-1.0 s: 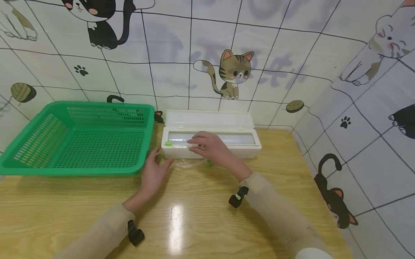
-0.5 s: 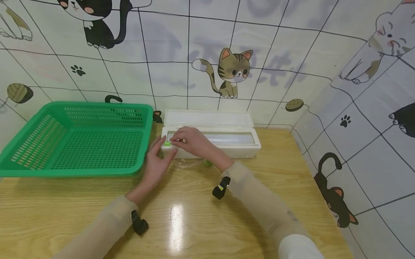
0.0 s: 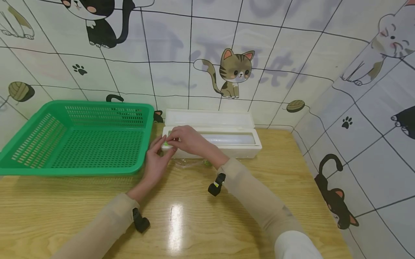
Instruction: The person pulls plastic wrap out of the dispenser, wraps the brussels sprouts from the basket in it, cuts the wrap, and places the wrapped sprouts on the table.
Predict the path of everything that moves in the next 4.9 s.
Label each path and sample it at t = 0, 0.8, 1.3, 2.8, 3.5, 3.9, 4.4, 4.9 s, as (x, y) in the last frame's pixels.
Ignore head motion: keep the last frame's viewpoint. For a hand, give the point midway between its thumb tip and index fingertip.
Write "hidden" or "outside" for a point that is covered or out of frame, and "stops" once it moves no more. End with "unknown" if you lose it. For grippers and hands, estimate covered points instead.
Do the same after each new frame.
green slide cutter tab: (166, 142) hidden hidden hidden hidden hidden (258, 144) (259, 144)
right hand: (170, 143) (166, 144) (167, 144) (189, 145) (237, 145) (255, 146) stops

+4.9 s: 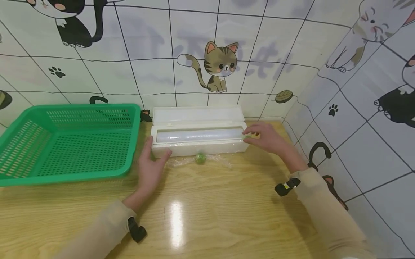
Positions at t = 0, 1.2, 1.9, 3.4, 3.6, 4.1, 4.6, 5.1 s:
sheet of clear plastic wrap: (197, 158) (199, 154) (202, 156) (203, 166) (203, 166) (204, 167) (203, 168) (202, 164)
left hand: (164, 144) (173, 147) (174, 152) (172, 175) (172, 177) (181, 169) (202, 163) (203, 163)
right hand: (246, 138) (240, 142) (240, 141) (244, 172) (243, 173) (237, 168) (209, 166) (206, 164)

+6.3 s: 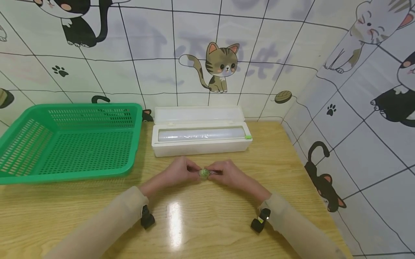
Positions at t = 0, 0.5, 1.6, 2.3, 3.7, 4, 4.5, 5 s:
brussels sprout: (204, 174) (207, 175) (206, 175) (205, 185) (197, 195) stops
sheet of clear plastic wrap: (204, 174) (207, 175) (206, 175) (205, 185) (197, 191) stops
left hand: (204, 176) (207, 176) (207, 175) (202, 185) (203, 182) (200, 173) (192, 189) (196, 191)
right hand: (209, 174) (211, 176) (211, 177) (214, 190) (200, 207) (201, 206) stops

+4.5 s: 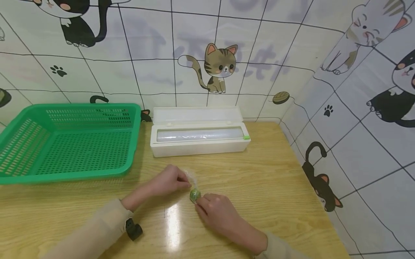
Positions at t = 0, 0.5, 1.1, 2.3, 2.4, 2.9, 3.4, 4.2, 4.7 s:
brussels sprout: (195, 196) (196, 195) (197, 187) (198, 187) stops
sheet of clear plastic wrap: (195, 190) (196, 192) (197, 183) (200, 194) stops
left hand: (191, 190) (195, 191) (202, 183) (201, 180) (201, 180) (200, 184) stops
right hand: (199, 207) (199, 204) (198, 198) (203, 186) (203, 185) (204, 185) (206, 180) (205, 187) (206, 191)

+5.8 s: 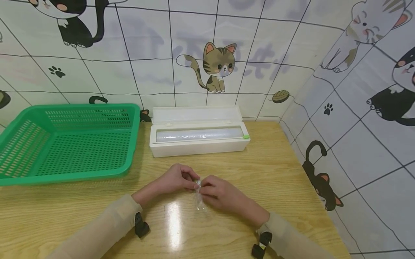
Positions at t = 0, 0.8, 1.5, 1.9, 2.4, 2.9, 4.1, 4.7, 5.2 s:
sheet of clear plastic wrap: (200, 193) (199, 185) (201, 177) (200, 177) (199, 178) (199, 180) (199, 183) stops
right hand: (203, 195) (205, 188) (204, 186) (204, 185) (204, 183) (203, 180) (203, 178) (203, 182) (205, 182)

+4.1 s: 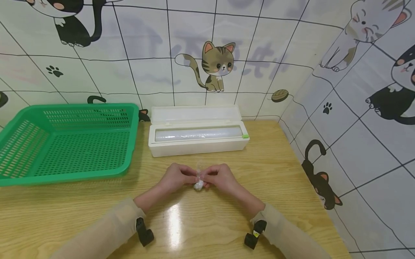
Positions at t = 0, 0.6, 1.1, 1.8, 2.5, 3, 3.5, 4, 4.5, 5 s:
brussels sprout: (198, 185) (197, 186) (197, 186) (197, 187) (197, 185) (197, 183) (197, 181) (195, 178) (192, 174) (189, 176)
sheet of clear plastic wrap: (198, 183) (198, 184) (198, 184) (197, 187) (197, 185) (197, 183) (197, 182) (194, 179) (191, 174) (189, 176)
left hand: (201, 178) (200, 179) (200, 180) (200, 181) (200, 184) (202, 186) (203, 184) (197, 180) (192, 174) (191, 178)
right hand: (203, 178) (203, 181) (204, 182) (201, 184) (201, 184) (202, 183) (200, 185) (199, 181) (196, 176) (194, 178)

